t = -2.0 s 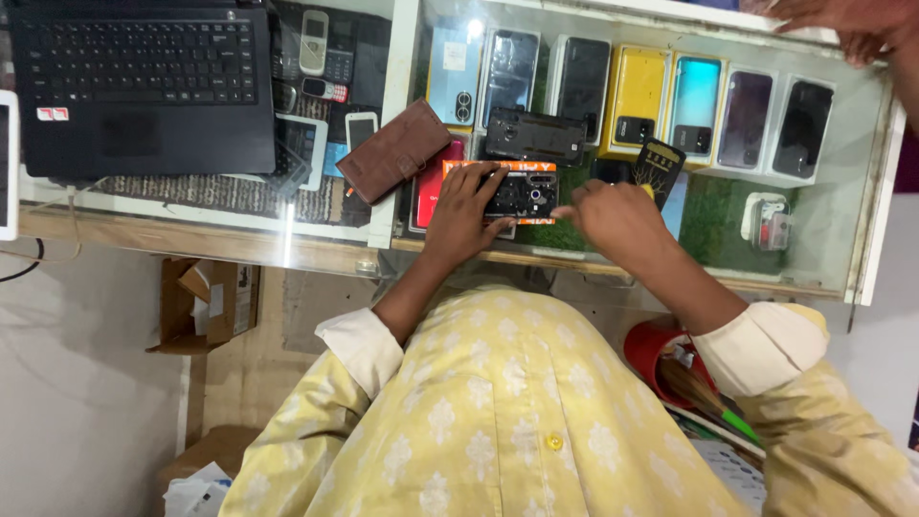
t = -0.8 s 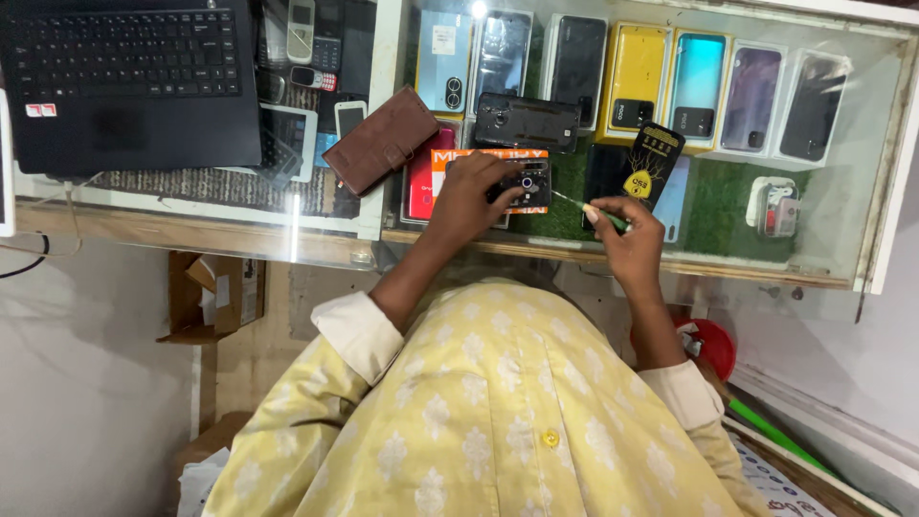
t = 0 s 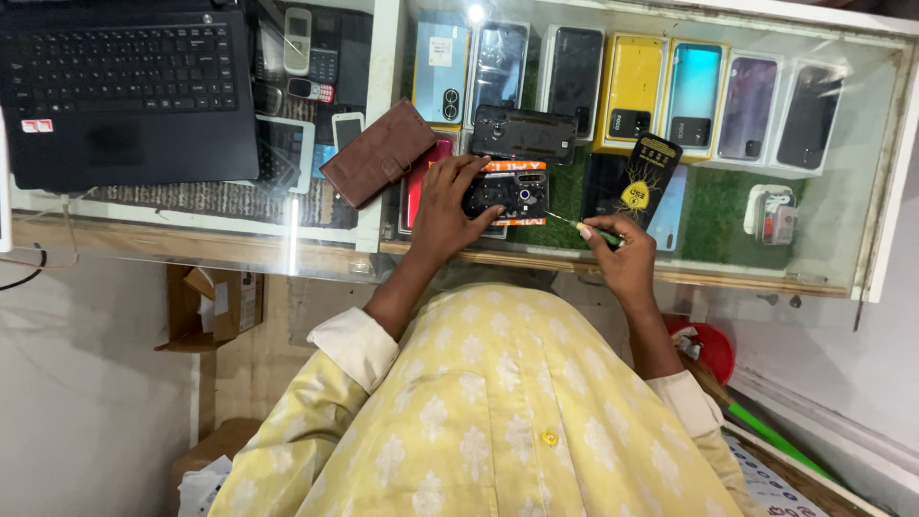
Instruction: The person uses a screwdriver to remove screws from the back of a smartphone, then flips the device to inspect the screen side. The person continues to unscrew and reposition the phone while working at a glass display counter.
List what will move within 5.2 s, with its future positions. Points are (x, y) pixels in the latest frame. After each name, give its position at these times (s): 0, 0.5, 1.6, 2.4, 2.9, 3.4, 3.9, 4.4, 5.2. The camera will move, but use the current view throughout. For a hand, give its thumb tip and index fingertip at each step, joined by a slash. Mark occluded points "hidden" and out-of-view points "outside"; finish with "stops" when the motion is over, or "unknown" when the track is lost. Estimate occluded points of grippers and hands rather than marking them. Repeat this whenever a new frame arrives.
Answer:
black smartphone with blue edges and exposed back: (498, 194) (499, 190) (490, 143) (513, 122) (507, 116) (516, 110) (511, 94) (500, 70) (488, 62)
green and yellow screwdriver: (589, 230) (590, 215) (591, 188) (575, 97) (572, 106) (573, 115) (558, 137) (530, 134) (588, 108)
left hand: (499, 209)/(486, 159) (502, 216)/(495, 160) (492, 149)/(482, 138) (522, 102)/(518, 100) (512, 92)/(507, 104) (518, 86)/(519, 104) (508, 81)/(512, 86) (501, 63)/(499, 70) (483, 61)/(482, 50)
right hand: (583, 229)/(588, 224) (596, 213)/(590, 208) (585, 197)/(590, 177) (577, 97)/(573, 73) (574, 109)/(572, 85) (574, 116)/(576, 95) (560, 143)/(562, 115) (532, 145)/(532, 119) (593, 118)/(597, 97)

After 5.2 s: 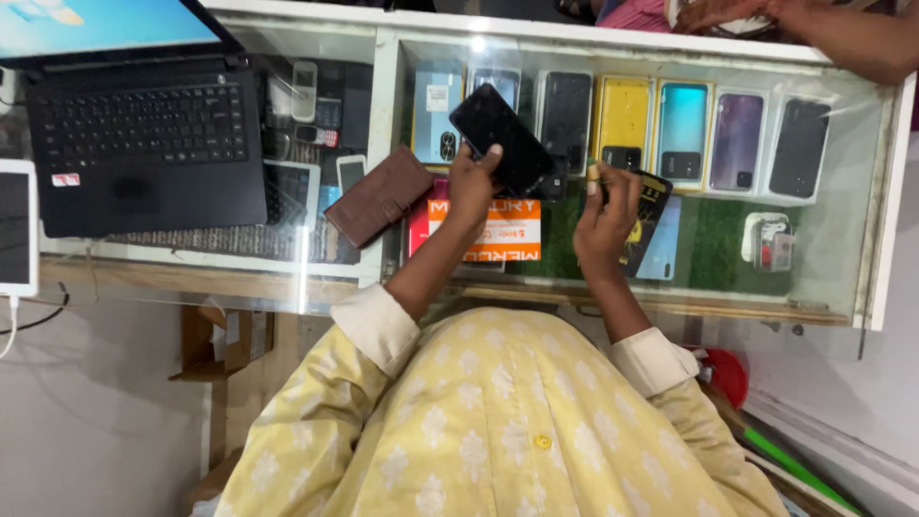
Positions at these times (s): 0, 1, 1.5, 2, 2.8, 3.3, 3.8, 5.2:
black smartphone with blue edges and exposed back: (503, 139) (416, 234) (359, 243) (365, 257) (373, 274) (401, 298) (415, 308) (420, 324)
green and yellow screwdriver: (593, 172) (573, 213) (573, 213) (573, 213) hidden hidden hidden (585, 227)
orange and white Mercury packet: (484, 230) (470, 252) (453, 273) (427, 287) (288, 394) stops
left hand: (499, 139)/(497, 130) (388, 213)/(448, 188) (316, 233)/(382, 183) (331, 247)/(388, 202) (334, 253)/(416, 218) (362, 272)/(456, 245) (389, 281)/(452, 258) (384, 275)/(454, 253)
right hand: (598, 183)/(600, 165) (516, 269)/(516, 252) (514, 272)/(516, 264) (449, 246)/(451, 243) (501, 227)/(504, 224) (522, 256)/(526, 255) (453, 295)/(454, 289) (592, 235)/(584, 228)

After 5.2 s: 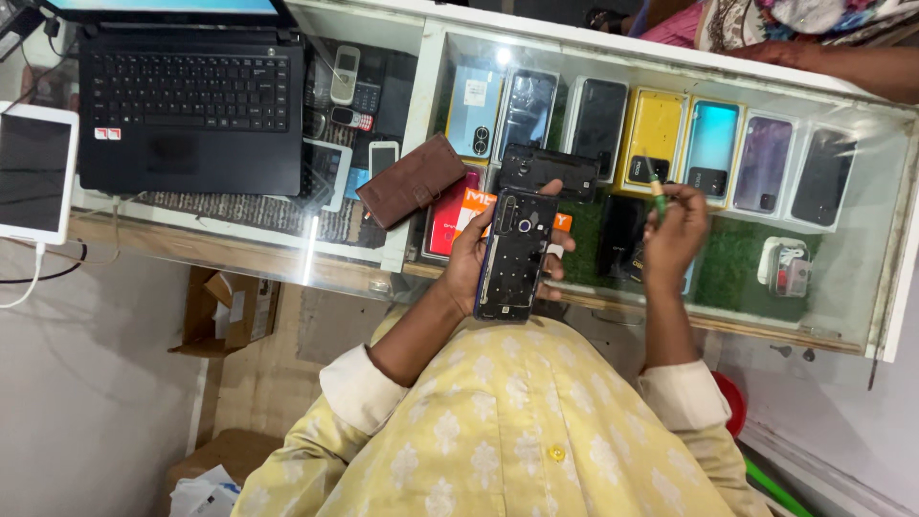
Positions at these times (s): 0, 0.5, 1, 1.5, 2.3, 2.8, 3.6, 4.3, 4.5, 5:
black smartphone with blue edges and exposed back: (515, 254) (507, 255) (500, 261) (494, 267) (494, 263) (492, 260) (493, 253) (500, 229) (521, 210) (554, 184)
green and yellow screwdriver: (658, 192) (577, 240) (564, 243) (572, 245) (571, 234) (571, 230) (571, 224) (590, 203) (604, 186) (619, 150)
left hand: (488, 197)/(558, 186) (489, 195)/(550, 187) (487, 203)/(542, 194) (500, 211)/(540, 199) (504, 205)/(537, 203) (505, 202)/(538, 200) (508, 196)/(539, 195) (523, 206)/(539, 169) (550, 204)/(542, 142) (587, 173)/(568, 108)
right hand: (672, 196)/(665, 188) (579, 245)/(588, 231) (566, 247)/(570, 234) (570, 250)/(579, 238) (568, 232)/(585, 209) (577, 228)/(579, 203) (569, 224)/(576, 211) (594, 208)/(600, 196) (611, 189)/(612, 175) (625, 154)/(634, 134)

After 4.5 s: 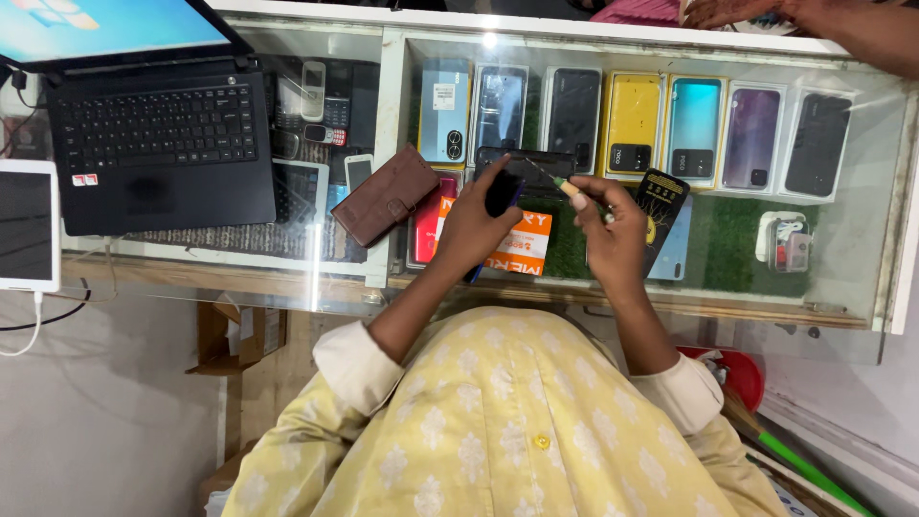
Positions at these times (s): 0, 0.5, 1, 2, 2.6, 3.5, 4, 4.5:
black smartphone with blue edges and exposed back: (492, 223) (522, 193) (525, 188) (532, 192) (545, 196) (571, 178) (603, 163) (609, 157)
green and yellow screwdriver: (570, 191) (585, 151) (608, 144) (601, 141) (616, 134) (641, 119) (682, 102) (687, 98)
left hand: (520, 215)/(505, 154) (554, 180)/(527, 118) (555, 165)/(532, 109) (537, 137)/(560, 126) (561, 144)/(562, 113) (588, 134)/(580, 94) (623, 104)/(627, 82) (627, 93)/(637, 79)
right hand: (574, 195)/(574, 181) (586, 159)/(591, 138) (595, 150)/(610, 138) (562, 142)/(559, 141) (573, 140)/(570, 141) (597, 131)/(596, 134) (635, 110)/(630, 114) (641, 99)/(637, 104)

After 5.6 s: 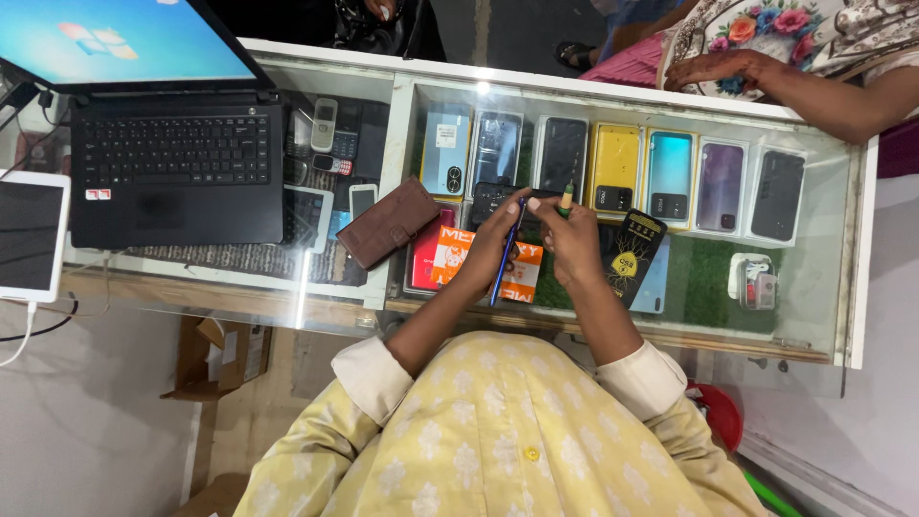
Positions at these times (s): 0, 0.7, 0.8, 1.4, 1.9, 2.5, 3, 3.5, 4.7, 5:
black smartphone with blue edges and exposed back: (507, 251) (477, 252) (475, 254) (481, 260) (468, 258) (461, 263) (459, 260) (461, 266) (471, 274) (467, 274)
green and yellow screwdriver: (567, 198) (546, 211) (548, 213) (559, 231) (536, 227) (506, 254) (508, 248) (521, 253) (536, 262) (540, 258)
left hand: (514, 207)/(527, 194) (470, 202)/(505, 197) (471, 204)/(505, 201) (473, 207)/(514, 206) (458, 205)/(508, 203) (453, 208)/(505, 206) (458, 212)/(499, 204) (469, 223)/(495, 214) (478, 231)/(503, 225) (466, 227)/(501, 227)
right hand: (533, 204)/(533, 208) (546, 210)/(533, 213) (547, 216)/(537, 213) (562, 231)/(556, 221) (540, 237)/(545, 228) (509, 255)/(512, 243) (511, 251)/(512, 239) (528, 247)/(522, 231) (533, 268)/(541, 256) (544, 258)/(542, 249)

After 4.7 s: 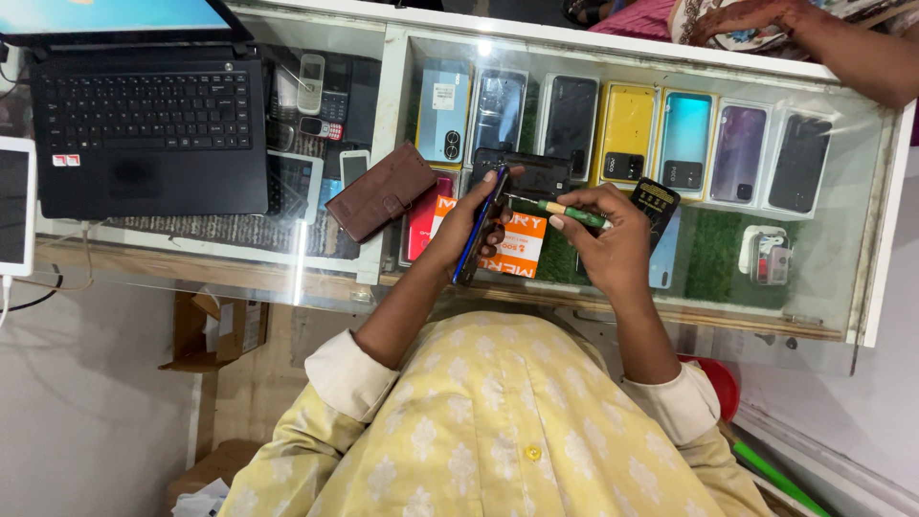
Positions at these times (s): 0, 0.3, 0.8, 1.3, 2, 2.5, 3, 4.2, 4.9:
black smartphone with blue edges and exposed back: (481, 225) (477, 225) (479, 225) (497, 235) (499, 240) (506, 238) (511, 247) (512, 257) (513, 264)
green and yellow screwdriver: (557, 210) (561, 207) (577, 193) (546, 233) (553, 214) (544, 225) (568, 211) (555, 209) (555, 213)
left hand: (491, 174)/(518, 170) (476, 170)/(516, 171) (466, 171)/(518, 166) (487, 171)/(540, 169) (499, 185)/(531, 217) (503, 188)/(518, 232) (514, 192)/(535, 229) (510, 198)/(535, 238) (513, 209)/(537, 230)
right hand: (554, 217)/(564, 203) (567, 206)/(564, 197) (580, 202)/(573, 186) (515, 222)/(529, 186) (508, 219)/(521, 180) (516, 221)/(528, 184) (533, 212)/(540, 189) (523, 229)/(524, 194) (524, 235)/(524, 200)

